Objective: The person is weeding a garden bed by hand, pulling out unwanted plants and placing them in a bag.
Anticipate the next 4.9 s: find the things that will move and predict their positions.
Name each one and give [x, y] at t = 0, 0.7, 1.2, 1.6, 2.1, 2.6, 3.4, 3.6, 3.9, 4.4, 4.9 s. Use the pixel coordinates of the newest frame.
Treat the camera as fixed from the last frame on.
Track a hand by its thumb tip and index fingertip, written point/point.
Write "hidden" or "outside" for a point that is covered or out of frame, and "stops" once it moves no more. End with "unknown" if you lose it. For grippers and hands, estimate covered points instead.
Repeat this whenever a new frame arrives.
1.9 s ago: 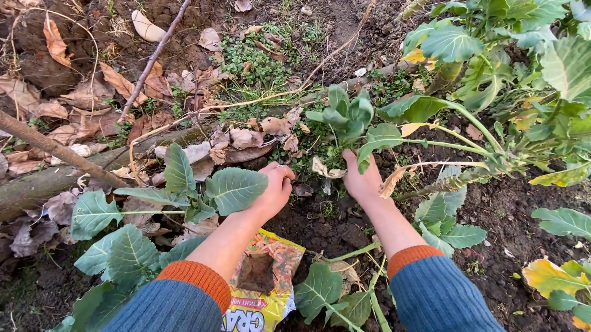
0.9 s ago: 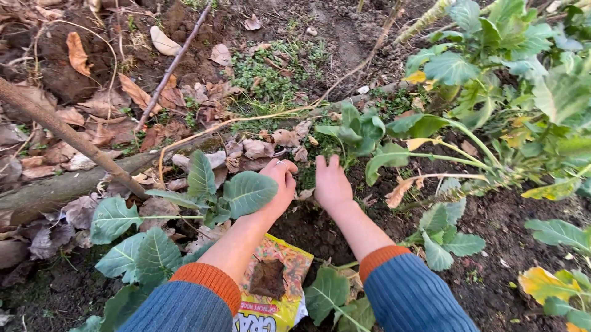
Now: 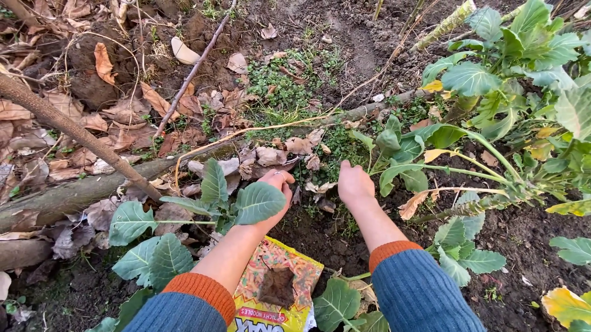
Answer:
bunch of green weeds and dry leaves: [331, 179] [330, 190] [294, 249] [358, 214] [323, 245] [316, 205] [318, 143] [314, 143] [315, 149] [291, 191] [280, 164]
left hand: [283, 183]/[291, 182] [286, 184]/[292, 186] [297, 182]/[300, 184] [303, 186]/[309, 185] [313, 188]/[319, 184] [286, 192]/[286, 188] [274, 199]/[264, 163] [270, 185]/[267, 160] [266, 175]/[267, 157] [274, 179]/[278, 176] [257, 157]/[257, 134]
right hand: [348, 179]/[345, 168] [344, 190]/[341, 181] [307, 255]/[303, 236] [373, 223]/[376, 202] [351, 244]/[334, 228] [340, 213]/[328, 197] [328, 159]/[325, 137] [331, 157]/[324, 138] [332, 157]/[321, 146] [303, 199]/[297, 187] [293, 176]/[291, 141]

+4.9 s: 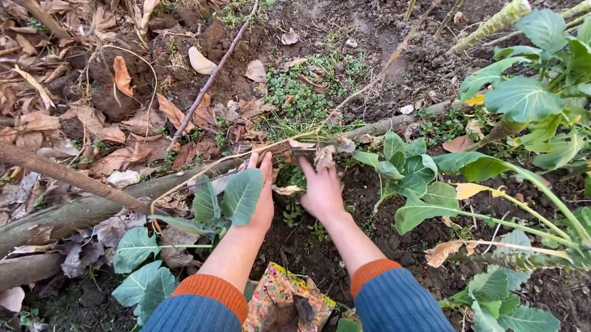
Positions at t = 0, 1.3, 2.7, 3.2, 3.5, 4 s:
bunch of green weeds and dry leaves: [294, 183] [298, 189] [329, 192] [307, 167] [312, 167] [323, 222]
left hand: [268, 175]/[269, 152] [258, 186]/[266, 162] [260, 180]/[267, 160] [259, 188]/[266, 163] [260, 185]/[266, 161] [267, 186]/[273, 164]
right hand: [307, 196]/[305, 158] [317, 195]/[306, 189] [325, 204]/[333, 186] [316, 182]/[318, 164] [330, 180]/[320, 164] [349, 234]/[336, 222]

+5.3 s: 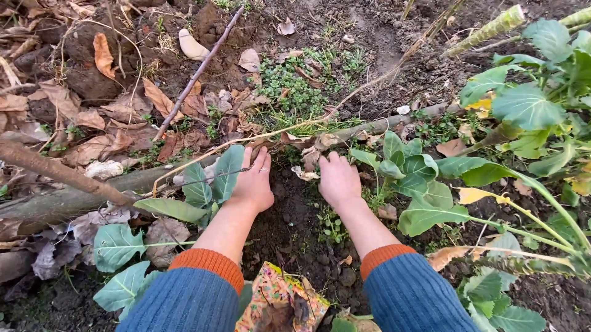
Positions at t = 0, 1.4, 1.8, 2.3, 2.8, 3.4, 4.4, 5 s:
bunch of green weeds and dry leaves: [313, 161] [342, 145] [345, 147] [330, 180] [329, 160] [358, 145] [343, 177] [368, 260]
right hand: [326, 181]/[323, 165] [340, 162]/[354, 146] [356, 170]/[346, 149] [355, 194]/[334, 175] [330, 181]/[344, 159] [354, 166]/[356, 160] [361, 189]/[340, 166] [391, 269]/[375, 249]

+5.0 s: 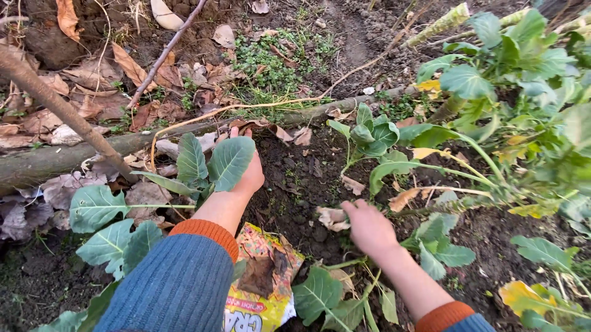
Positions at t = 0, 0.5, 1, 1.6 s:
bunch of green weeds and dry leaves: [338, 221] [285, 194] [310, 229] [340, 214]
left hand: [255, 160]/[248, 135] [273, 169]/[265, 157] [277, 165]/[268, 170] [367, 247]/[344, 181]
right hand: [358, 227]/[344, 211] [299, 207]/[283, 178] [334, 238]/[315, 222] [344, 193]/[343, 181]

